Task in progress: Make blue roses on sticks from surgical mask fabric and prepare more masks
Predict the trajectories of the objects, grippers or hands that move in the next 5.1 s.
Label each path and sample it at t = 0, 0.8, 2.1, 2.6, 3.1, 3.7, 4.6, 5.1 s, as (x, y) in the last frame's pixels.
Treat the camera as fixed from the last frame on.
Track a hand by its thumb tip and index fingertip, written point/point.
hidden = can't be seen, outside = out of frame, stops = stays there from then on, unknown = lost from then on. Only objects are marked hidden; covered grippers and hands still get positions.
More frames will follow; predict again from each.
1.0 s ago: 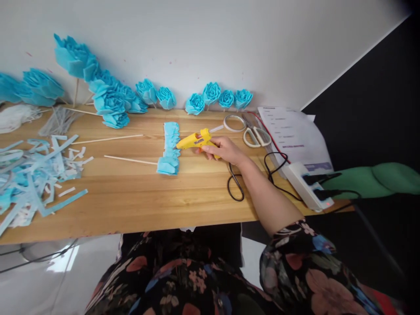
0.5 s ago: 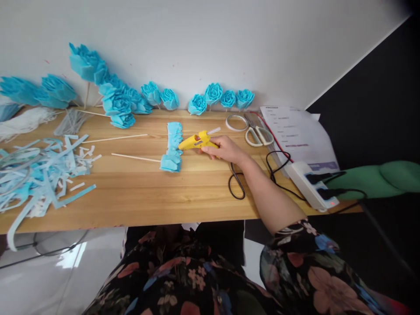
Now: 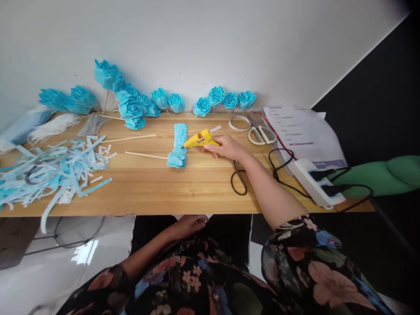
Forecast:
bare wooden skewer: (129, 138) (129, 138) (139, 138) stops

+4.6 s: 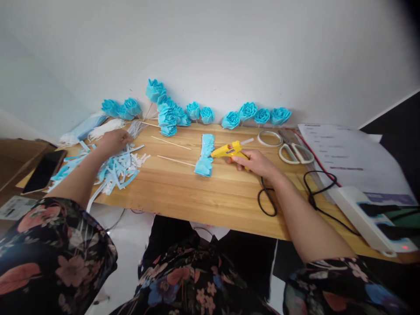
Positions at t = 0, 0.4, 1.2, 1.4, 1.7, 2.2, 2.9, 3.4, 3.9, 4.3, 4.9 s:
bare wooden skewer: (171, 143) (171, 143) (171, 143) (171, 143) (171, 143) (171, 143) (172, 141) (162, 146) stops
left hand: (130, 139)/(128, 139) (134, 142)/(133, 143) (104, 160)/(102, 159) unknown

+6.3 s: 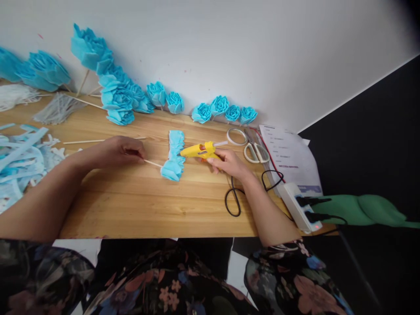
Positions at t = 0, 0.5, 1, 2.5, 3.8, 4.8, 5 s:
yellow hot glue gun: (203, 151) (207, 148) (204, 151) (205, 153) (208, 147) (208, 147) (211, 145)
right hand: (206, 159)/(206, 163) (212, 157)/(206, 158) (207, 160)/(207, 164) (209, 165)/(204, 161) (212, 160)/(206, 153) stops

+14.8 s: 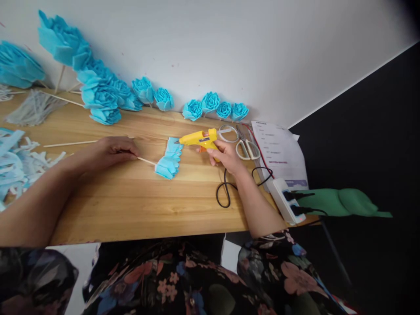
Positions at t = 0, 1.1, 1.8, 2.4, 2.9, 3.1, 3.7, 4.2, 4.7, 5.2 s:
yellow hot glue gun: (202, 138) (203, 138) (202, 136) (193, 137) (200, 134) (198, 137) (206, 137) (205, 139) (210, 135) (205, 139)
right hand: (206, 150)/(200, 147) (207, 148)/(203, 145) (205, 147)/(201, 144) (196, 148)/(192, 147) (202, 144)/(198, 141) (200, 146)/(198, 145) (210, 145)/(205, 142) (208, 148)/(205, 147) (213, 144)/(208, 141) (209, 148)/(204, 148)

